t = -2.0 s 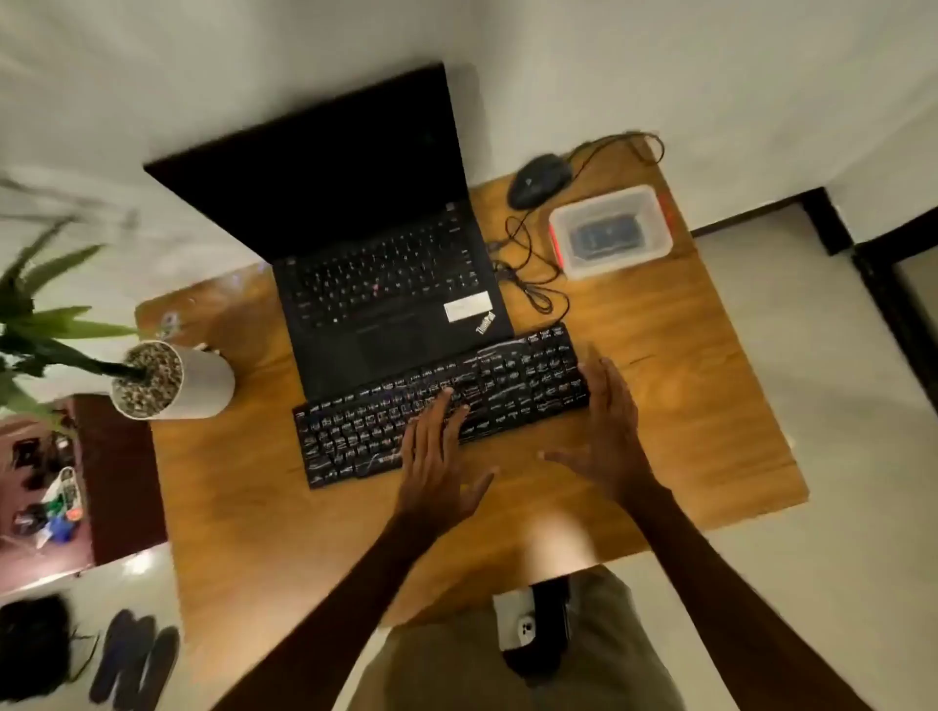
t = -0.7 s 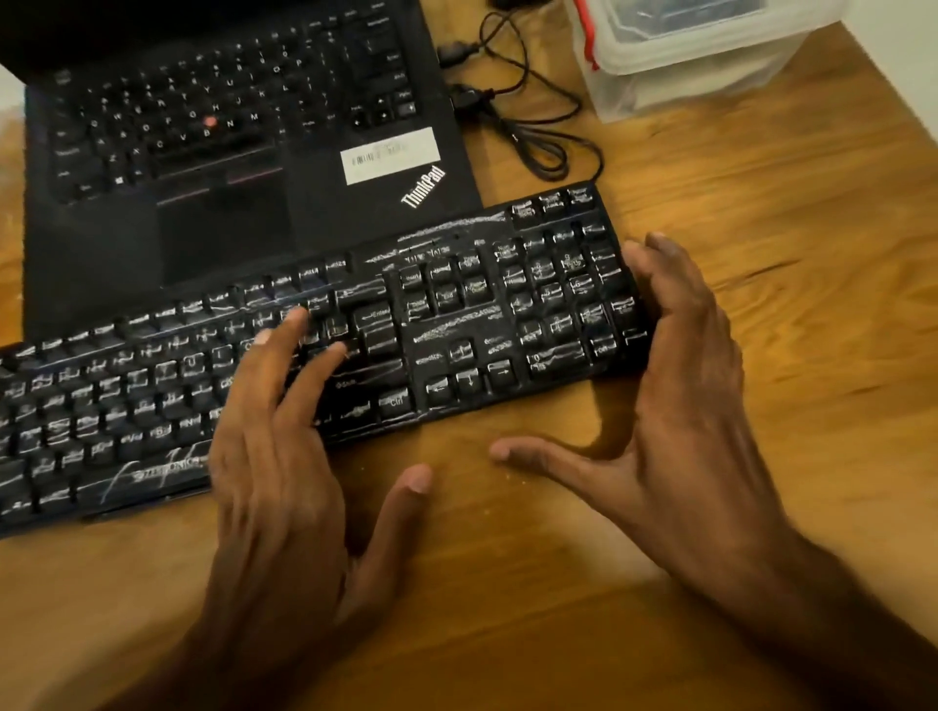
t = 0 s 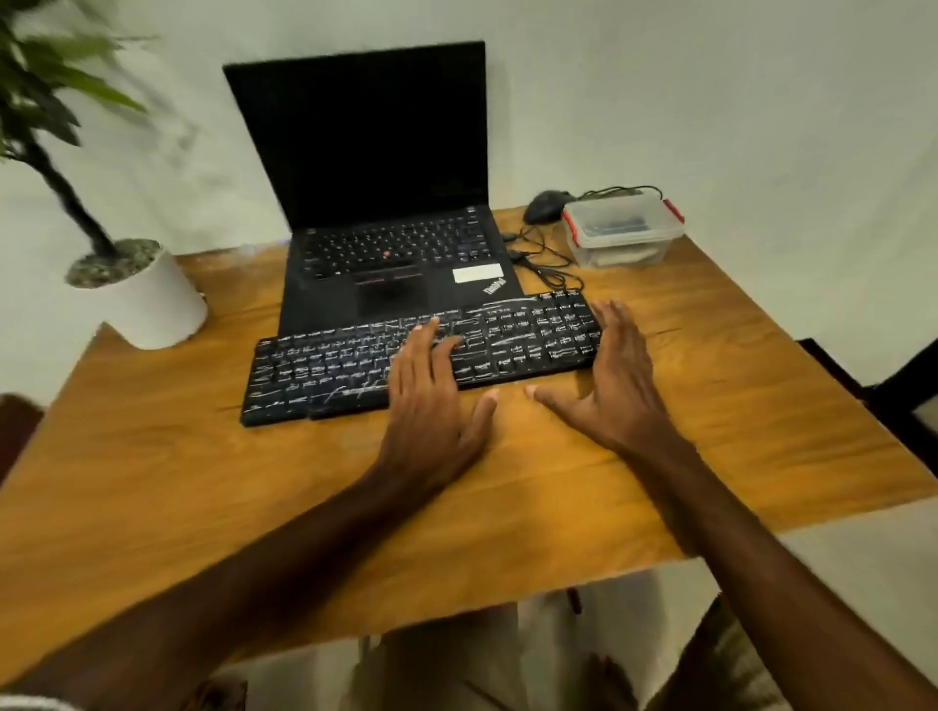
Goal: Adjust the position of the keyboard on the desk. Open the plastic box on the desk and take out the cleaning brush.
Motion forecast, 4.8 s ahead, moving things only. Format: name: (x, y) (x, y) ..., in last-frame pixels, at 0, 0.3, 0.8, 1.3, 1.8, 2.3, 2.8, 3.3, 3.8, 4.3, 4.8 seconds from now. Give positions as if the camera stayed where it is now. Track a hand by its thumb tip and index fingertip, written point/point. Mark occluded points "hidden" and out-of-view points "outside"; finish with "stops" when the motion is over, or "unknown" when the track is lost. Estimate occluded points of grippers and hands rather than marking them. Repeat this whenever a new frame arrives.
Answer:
black external keyboard: (422, 356) (422, 356) (422, 356) (422, 356) (423, 355) (425, 371) (425, 425) (424, 433) stops
left hand: (495, 390)/(456, 337) (481, 390)/(447, 340) (472, 390)/(450, 345) (472, 390)/(454, 349) (299, 368)/(216, 364) (271, 367)/(250, 392) (278, 432)/(218, 431) (392, 392)/(298, 357) (558, 301)/(525, 279) (578, 229)/(564, 234) (589, 233)/(579, 230)
right hand: (529, 388)/(601, 299) (514, 392)/(564, 318) (513, 395)/(555, 323) (511, 383)/(559, 322) (550, 338)/(602, 318) (577, 354)/(599, 344) (603, 416)/(627, 397) (600, 389)/(645, 360) (622, 316)/(652, 293) (665, 209)/(674, 224) (686, 221)/(716, 215)

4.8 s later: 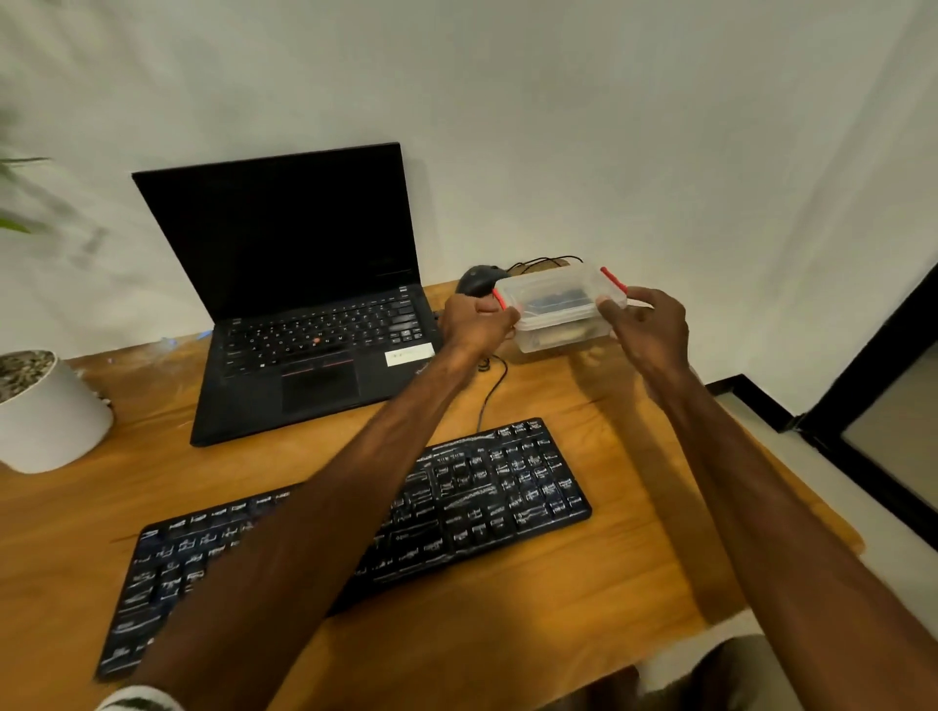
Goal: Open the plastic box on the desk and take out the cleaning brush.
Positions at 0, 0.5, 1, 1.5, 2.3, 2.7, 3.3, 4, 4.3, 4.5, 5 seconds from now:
clear plastic box with red latches: (560, 312) (605, 386) (606, 384) (603, 389) (595, 393) (596, 395) (590, 399) stops
clear plastic lid: (560, 295) (606, 369) (605, 368) (603, 372) (596, 374) (596, 375) (591, 375) (586, 369) (603, 358) (627, 373) (647, 465)
left hand: (516, 312)/(505, 311) (558, 395)/(538, 388) (553, 396)/(537, 386) (542, 398)/(531, 390) (574, 387)/(541, 357) (572, 385)/(540, 356) (564, 384)/(518, 359) (540, 370)/(524, 372) (552, 367)/(535, 351) (566, 387)/(556, 365) (573, 455)/(579, 445)
right hand: (602, 297)/(630, 289) (651, 377)/(685, 370) (645, 373)/(679, 366) (644, 373)/(679, 367) (668, 359)/(658, 385) (674, 365)/(657, 388) (672, 362)/(668, 367) (660, 364)/(666, 354) (669, 369)/(674, 354) (696, 372)/(690, 366) (714, 426)/(716, 415)

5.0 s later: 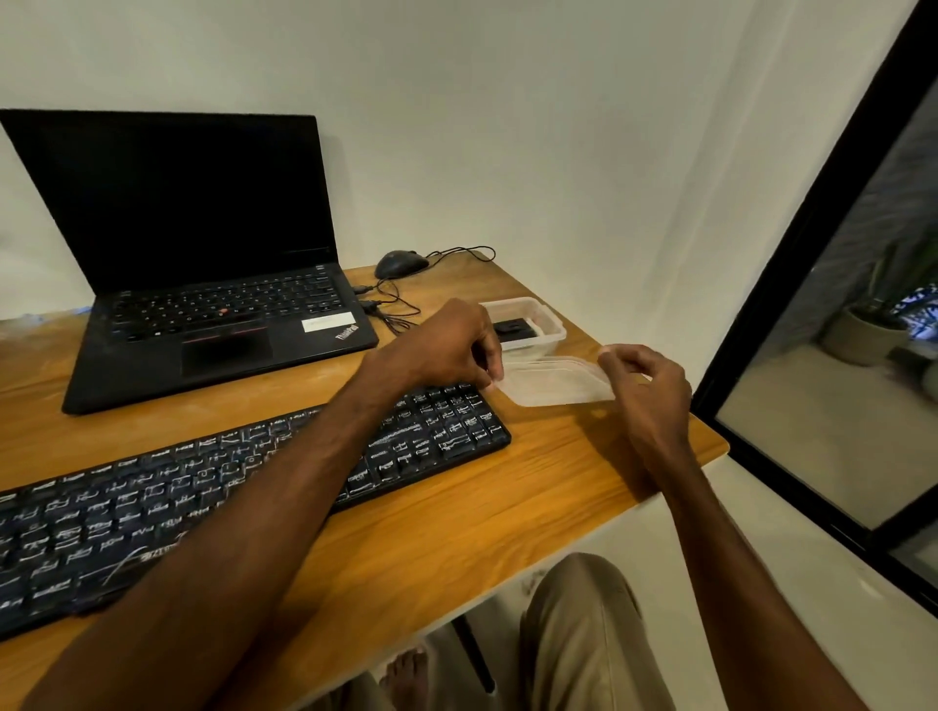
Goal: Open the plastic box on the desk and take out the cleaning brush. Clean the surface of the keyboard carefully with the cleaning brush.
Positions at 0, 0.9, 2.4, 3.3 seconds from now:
clear plastic box with red latches: (516, 331) (494, 330) (467, 335) (467, 335)
clear plastic lid: (555, 381) (527, 387) stops
black cleaning brush: (511, 330) (511, 330) (483, 280) (407, 402)
left hand: (492, 390)/(497, 380) (474, 344)/(466, 335) (447, 347)/(443, 322) (365, 385)/(376, 377)
right hand: (608, 351)/(610, 347) (520, 316)/(530, 306) (482, 287)/(479, 279) (404, 396)/(383, 384)

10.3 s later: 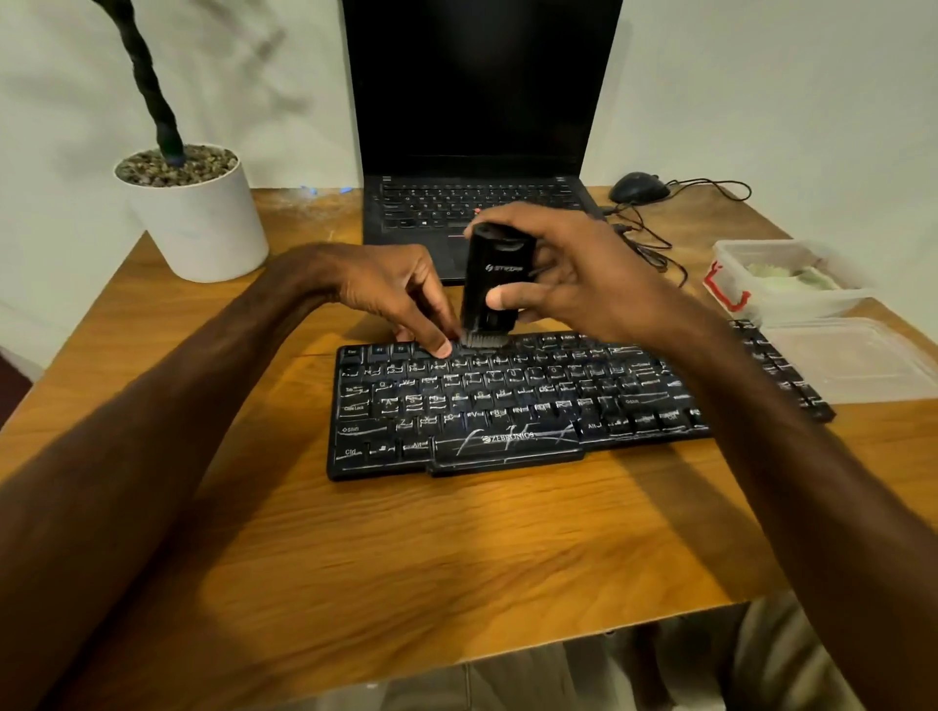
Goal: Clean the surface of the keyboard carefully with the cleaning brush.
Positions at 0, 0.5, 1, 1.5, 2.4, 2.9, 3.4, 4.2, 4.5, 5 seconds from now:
black external keyboard: (575, 396) (575, 397) (570, 398) (574, 399) (569, 399) (557, 403) (560, 401) stops
black cleaning brush: (495, 284) (502, 292) (539, 292) (508, 290) (601, 268) (562, 280) (555, 288) (593, 287) (640, 275) (694, 253)
left hand: (445, 350)/(456, 345) (443, 348)/(457, 342) (449, 347)/(461, 344) (448, 344)/(460, 340) (446, 348)/(462, 343) (518, 343)/(515, 349) (514, 344)/(514, 347) (516, 344)/(526, 340) (519, 345)/(526, 341) (547, 336)/(556, 333)
right hand: (499, 301)/(477, 229) (504, 309)/(484, 240) (541, 307)/(517, 237) (513, 307)/(494, 238) (596, 284)/(592, 210) (559, 291)/(548, 238) (559, 301)/(543, 248) (596, 304)/(577, 248) (641, 288)/(619, 232) (685, 267)/(682, 194)

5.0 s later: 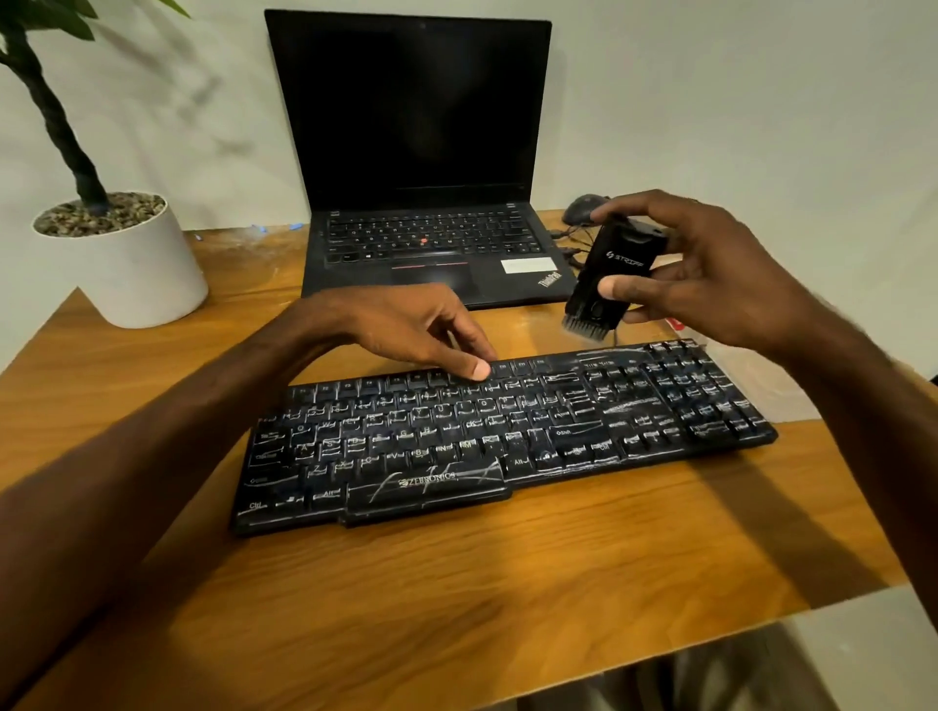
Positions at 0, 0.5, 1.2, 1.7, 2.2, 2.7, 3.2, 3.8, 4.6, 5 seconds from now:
black cleaning brush: (613, 277) (582, 312) (621, 295) (621, 303) (605, 303) (576, 303) (592, 312) (611, 307) (656, 289) (659, 294)
left hand: (479, 367)/(493, 362) (520, 365)/(526, 361) (515, 362)/(523, 360) (523, 370)/(529, 366) stops
right hand: (606, 291)/(595, 219) (576, 320)/(582, 263) (605, 311)/(609, 247) (610, 301)/(596, 267) (582, 275)/(569, 252) (560, 276)/(569, 247) (573, 299)/(582, 272) (583, 291)/(593, 264) (631, 276)/(648, 250) (640, 275)/(658, 247)

